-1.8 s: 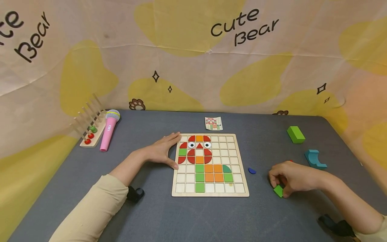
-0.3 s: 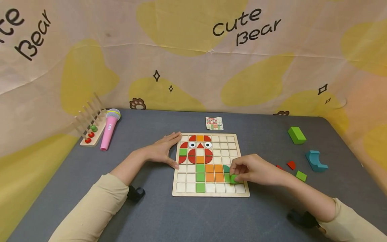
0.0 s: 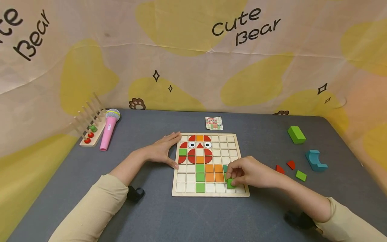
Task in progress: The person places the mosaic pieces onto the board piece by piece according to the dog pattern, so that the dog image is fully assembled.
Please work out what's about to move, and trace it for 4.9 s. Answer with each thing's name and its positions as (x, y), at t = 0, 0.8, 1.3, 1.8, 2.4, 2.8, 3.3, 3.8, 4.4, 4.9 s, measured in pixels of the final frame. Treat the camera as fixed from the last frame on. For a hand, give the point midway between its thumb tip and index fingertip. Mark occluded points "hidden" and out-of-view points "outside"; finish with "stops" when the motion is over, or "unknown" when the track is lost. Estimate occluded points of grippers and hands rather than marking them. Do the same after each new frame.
red quarter-circle tile: (291, 165) (291, 165) (291, 165) (291, 165) (291, 165) (290, 164) (285, 160) (265, 147) (235, 141) (220, 140)
right hand: (228, 184) (228, 187) (227, 187) (246, 164) (278, 157) (287, 165) (281, 161) (261, 148) (232, 140) (217, 138)

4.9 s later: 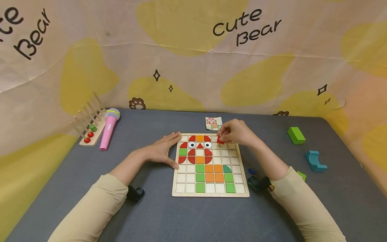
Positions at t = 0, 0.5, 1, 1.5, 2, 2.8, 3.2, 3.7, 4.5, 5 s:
green square tile: (302, 175) (302, 175) (302, 175) (302, 175) (301, 175) (299, 175) (295, 174) (283, 165) (241, 152) (226, 145)
right hand: (217, 139) (213, 142) (212, 144) (212, 144) (239, 146) (295, 179) (295, 177) (280, 168) (237, 152) (222, 144)

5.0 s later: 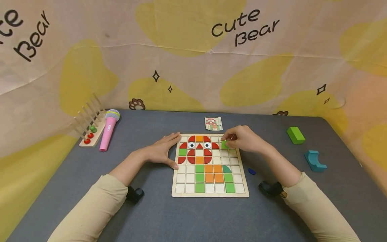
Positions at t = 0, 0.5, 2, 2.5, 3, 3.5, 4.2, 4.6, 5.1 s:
green square tile: (225, 145) (217, 145) (216, 153) stops
red quarter-circle tile: (279, 170) (279, 170) (279, 170) (279, 170) (279, 170) (279, 171) (280, 172) (276, 169) (255, 155)
right hand: (222, 144) (214, 143) (214, 151) (219, 146) (252, 152) (274, 167) (274, 171) (270, 165) (252, 156)

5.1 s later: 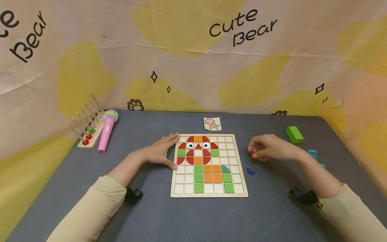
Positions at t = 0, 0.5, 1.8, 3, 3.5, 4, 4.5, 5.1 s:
red quarter-circle tile: (254, 155) (227, 150) (216, 161) stops
right hand: (250, 155) (223, 153) (210, 160) (212, 162) (219, 158) (245, 165) (248, 171) (248, 172)

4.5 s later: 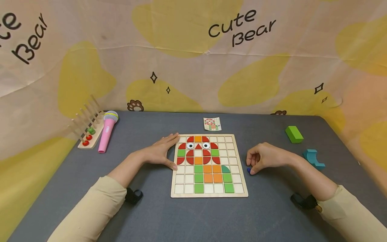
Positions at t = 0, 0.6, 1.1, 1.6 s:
small dark blue tile: (249, 170) (249, 169) (239, 162) (234, 166)
right hand: (248, 171) (248, 171) (237, 165) (231, 168)

